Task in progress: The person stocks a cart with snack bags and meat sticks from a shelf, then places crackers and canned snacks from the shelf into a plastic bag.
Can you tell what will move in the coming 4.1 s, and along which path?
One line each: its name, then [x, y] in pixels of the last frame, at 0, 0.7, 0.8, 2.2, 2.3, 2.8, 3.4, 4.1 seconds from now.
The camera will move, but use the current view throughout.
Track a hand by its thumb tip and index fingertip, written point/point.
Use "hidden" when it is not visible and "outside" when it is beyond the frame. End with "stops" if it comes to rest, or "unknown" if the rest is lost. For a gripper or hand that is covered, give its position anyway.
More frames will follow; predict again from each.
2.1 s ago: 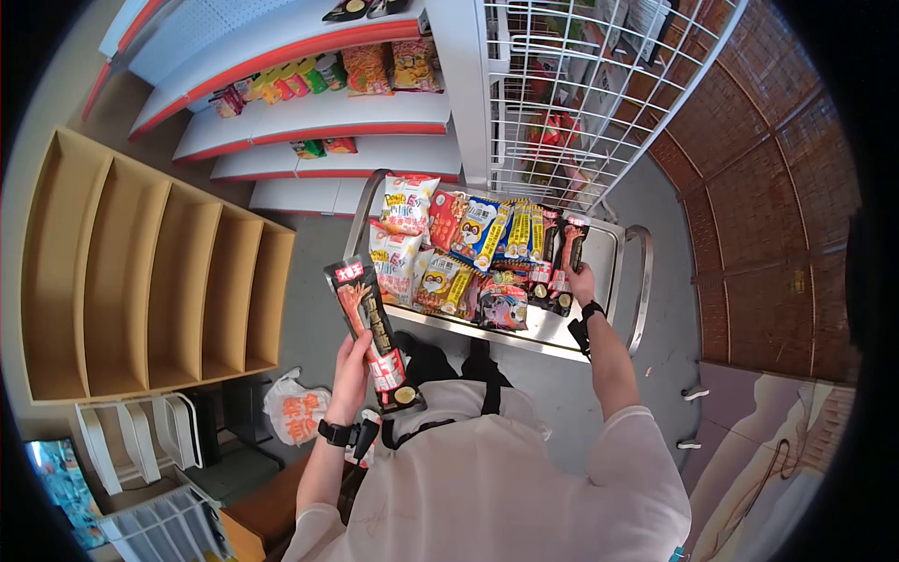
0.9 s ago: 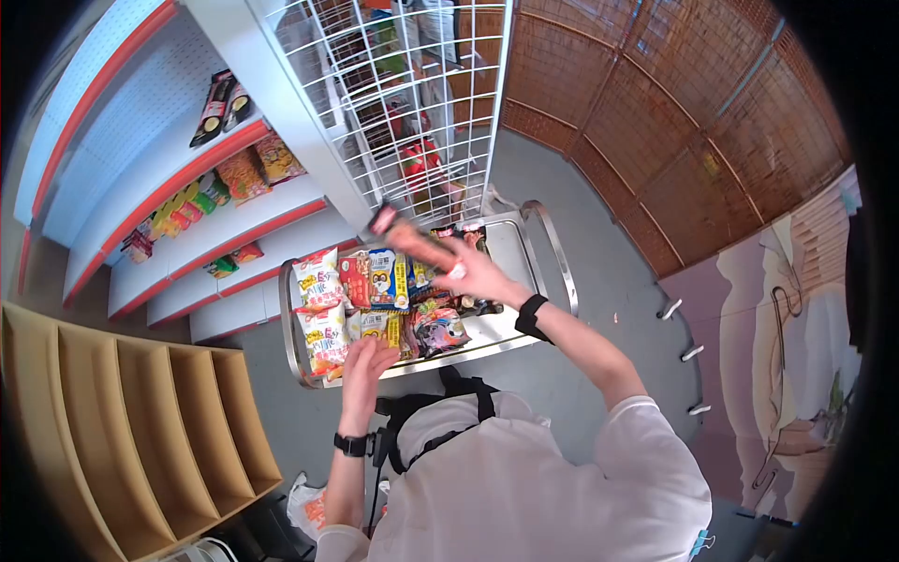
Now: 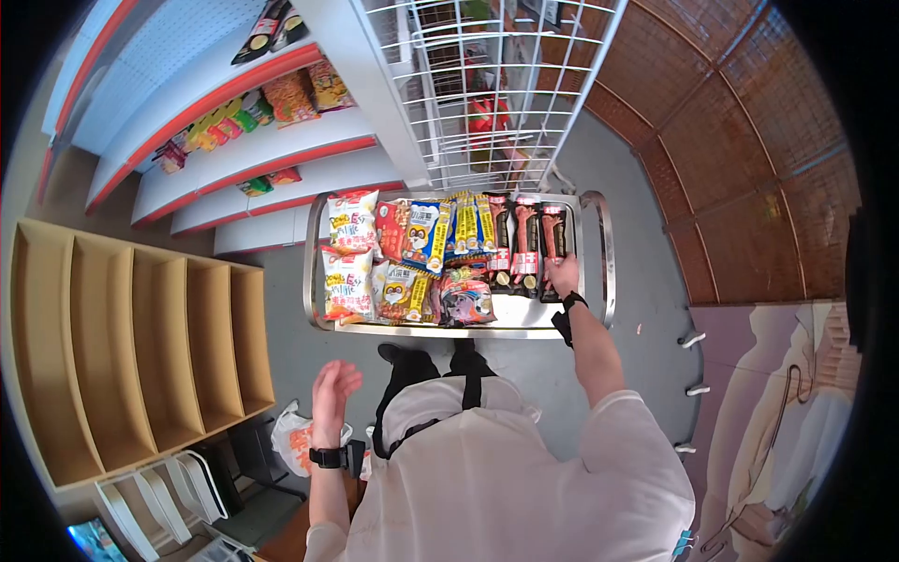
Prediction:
black and red meat stick pack: [263, 31] [263, 31] [263, 31] [247, 24] [247, 26] [150, 135] [197, 268] [200, 342]
black and red meat stick pack: [291, 27] [291, 27] [291, 27] [291, 27] [291, 27] [291, 27] [291, 27] [279, 13]
left hand: [334, 364]/[342, 361] [324, 351]/[333, 349] [325, 344]/[335, 342] [219, 346]/[225, 344] [219, 344]/[224, 342] [208, 288]/[214, 284] [196, 267]/[200, 256] [200, 337]/[200, 335]
right hand: [546, 260]/[563, 256] [548, 239]/[563, 234] [539, 231]/[549, 226] [235, 55]/[261, 24] [238, 53]/[261, 26] [169, 150]/[172, 122] [185, 170]/[188, 148] [277, 30]/outside

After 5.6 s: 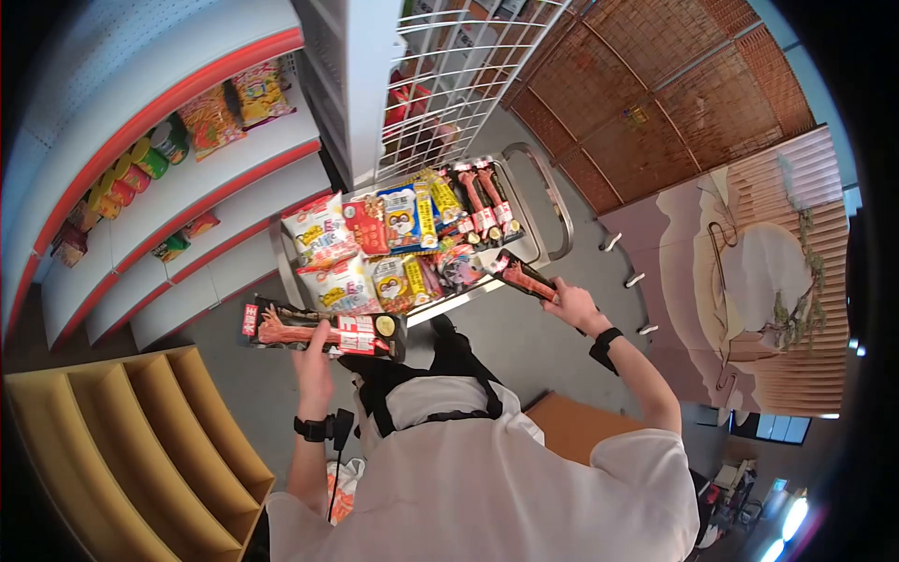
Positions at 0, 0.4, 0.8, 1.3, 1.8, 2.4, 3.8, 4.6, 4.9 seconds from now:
black and red meat stick pack: [322, 330] [416, 321] [463, 346] [466, 356] [489, 333] [503, 293] [520, 239] [510, 240] [510, 243]
black and red meat stick pack: [527, 280] [531, 267] [510, 258] [500, 253] [506, 249] [513, 257] stops
left hand: [324, 326]/[311, 313] [419, 314]/[401, 306] [467, 341]/[443, 338] [466, 354]/[446, 349] [486, 330]/[486, 327] [510, 290]/[498, 285] [470, 346]/[465, 341] [474, 353]/[470, 348] [473, 354]/[469, 349]
right hand: [543, 303]/[554, 285] [553, 283]/[555, 266] [527, 266]/[523, 252] [520, 258]/[514, 241] [518, 257]/[512, 242] [478, 201]/[470, 191] [532, 246]/[521, 233] [521, 249]/[510, 232] [521, 250]/[511, 233]

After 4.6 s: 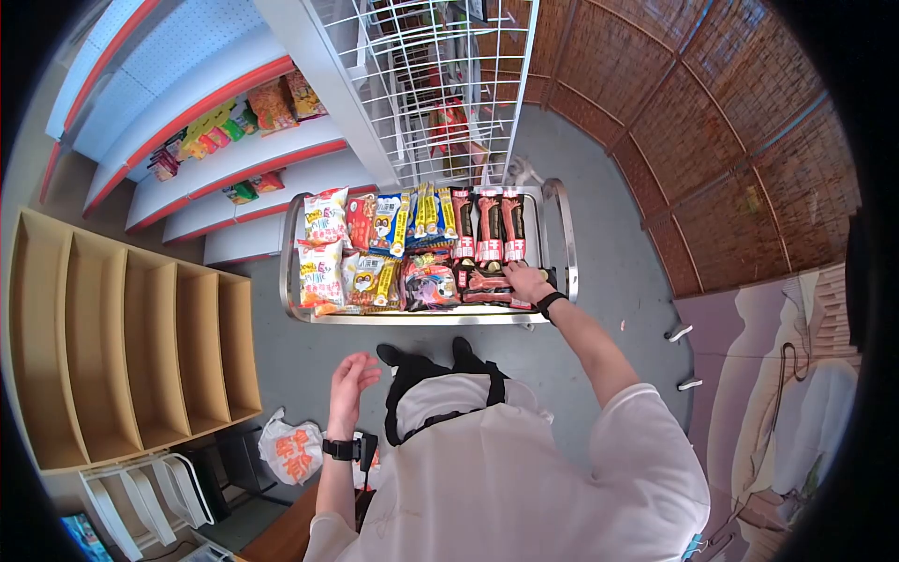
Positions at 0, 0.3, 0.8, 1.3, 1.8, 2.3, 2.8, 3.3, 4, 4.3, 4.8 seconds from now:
red cracker packet: [164, 166] [164, 166] [164, 166] [164, 166] [164, 166] [164, 166] [164, 166] [164, 166] [163, 168] [163, 172] [157, 234]
left hand: [360, 357]/[368, 354] [360, 358]/[367, 354] [364, 379]/[367, 376] [364, 417]/[368, 420] [292, 372]/[299, 371] [227, 390]/[233, 387] [178, 344]/[182, 342] [154, 302]/[158, 300] [149, 284]/[152, 281] [150, 273]/[153, 271] [145, 244]/[152, 243]
right hand: [514, 294]/[508, 271] [512, 294]/[505, 272] [507, 295]/[501, 269] [503, 278]/[504, 254] [357, 223]/[369, 204] [186, 309]/[188, 299] [151, 248]/[153, 245] [161, 188]/[162, 180] [158, 171]/[159, 159] [156, 174]/[159, 164] [149, 218]/[153, 218]

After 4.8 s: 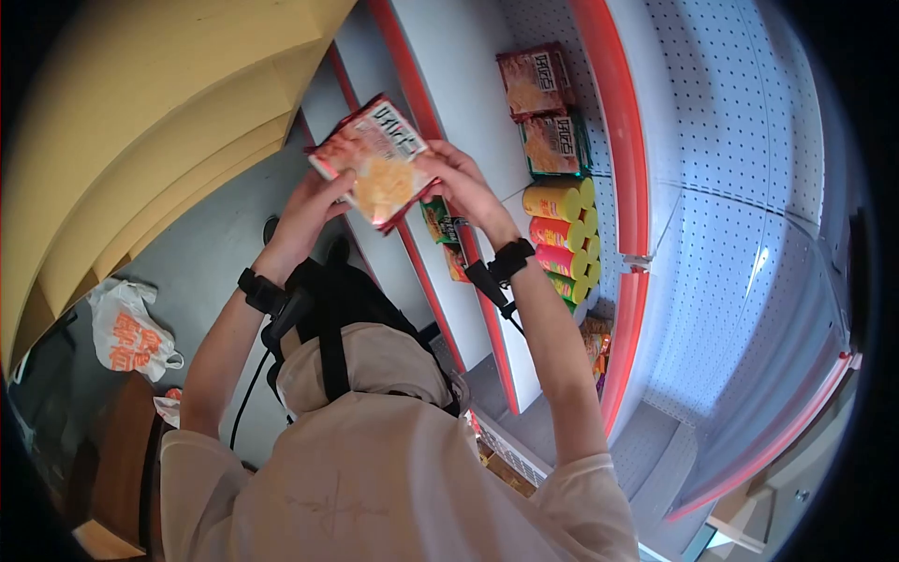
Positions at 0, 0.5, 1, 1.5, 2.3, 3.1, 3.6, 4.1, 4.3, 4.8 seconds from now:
red cracker packet: [375, 163] [304, 217] [255, 239] [333, 197] hidden hidden hidden hidden hidden hidden
red cracker packet: [534, 81] [534, 81] [514, 82] [393, 161] [342, 183] [236, 267] [242, 263] [258, 248] [273, 242] [302, 285]
red cracker packet: hidden hidden [539, 79] [539, 79] [539, 79] [553, 80] [540, 73] [536, 62] [523, 127] [433, 356]
left hand: [348, 175]/[348, 164] [294, 215]/[291, 195] [243, 241]/[239, 224] [317, 169]/[323, 164] [330, 188]/[314, 156] [222, 286]/[213, 261] [228, 283]/[209, 250] [245, 264]/[220, 222] [257, 252]/[235, 204] [309, 273]/[301, 221]
right hand: [426, 157]/[421, 149] [532, 98]/[566, 93] [520, 92]/[543, 94] [438, 154]/[428, 144] [414, 159]/[406, 146] [542, 81]/[571, 85] [543, 85]/[558, 85] [529, 88]/[540, 93] [502, 134]/[522, 139] [423, 282]/[426, 273]

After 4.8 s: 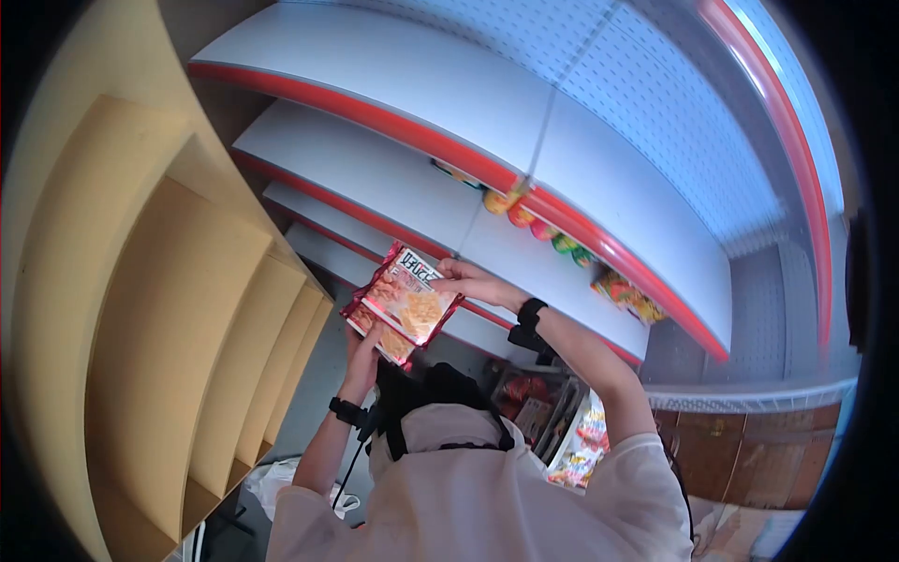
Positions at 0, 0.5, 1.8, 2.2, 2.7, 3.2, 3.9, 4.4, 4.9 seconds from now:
red cracker packet: [377, 332] [465, 413] [572, 516] [604, 506] [614, 507] [620, 504] [630, 504] stops
red cracker packet: [412, 292] [529, 405] [635, 514] [668, 464] [657, 438] [646, 434] [643, 433] [643, 433] [656, 446]
left hand: [378, 325]/[361, 307] [465, 403]/[444, 380] [564, 517]/[556, 499] [596, 509]/[588, 495] [603, 510]/[596, 500] [611, 508]/[602, 497] [625, 507]/[612, 494] [629, 509]/[613, 495] [631, 505]/[614, 490]
right hand: [434, 286]/[437, 282] [523, 393]/[505, 373] [625, 504]/[621, 491] [671, 457]/[666, 446] [659, 435]/[651, 434] [649, 432]/[642, 432] [644, 439]/[645, 437] [651, 431]/[651, 429] [646, 469]/[639, 468]

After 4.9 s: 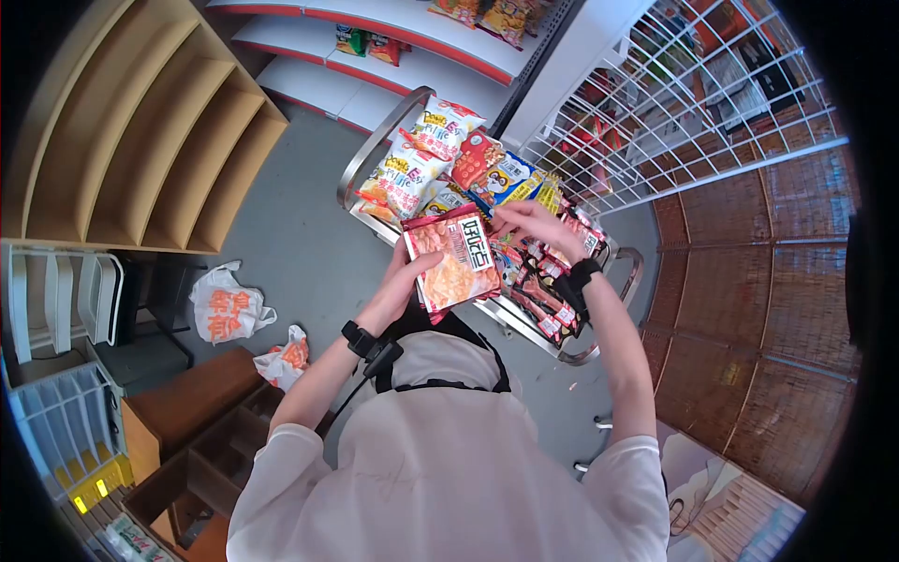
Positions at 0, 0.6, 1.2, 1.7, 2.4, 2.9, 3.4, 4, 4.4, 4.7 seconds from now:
red cracker packet: hidden [433, 321] [402, 295] [444, 309] [498, 289] [561, 268] [601, 244] [585, 238] stops
red cracker packet: [452, 260] [447, 277] [591, 253] [581, 239] [584, 241] [612, 243] hidden hidden hidden hidden
left hand: [438, 256]/[424, 232] [407, 262]/[407, 256] [378, 277]/[382, 277] [427, 297]/[427, 293] [484, 268]/[480, 261] [542, 255]/[538, 246] [437, 299]/[439, 295] [417, 323]/[420, 318] stops
right hand: [501, 213]/[499, 222] [461, 277]/[458, 261] [603, 260]/[599, 261] [591, 245]/[588, 248] [599, 236]/[603, 248] [574, 259]/[561, 253] [612, 236]/[602, 241] [596, 232]/[599, 232] stops

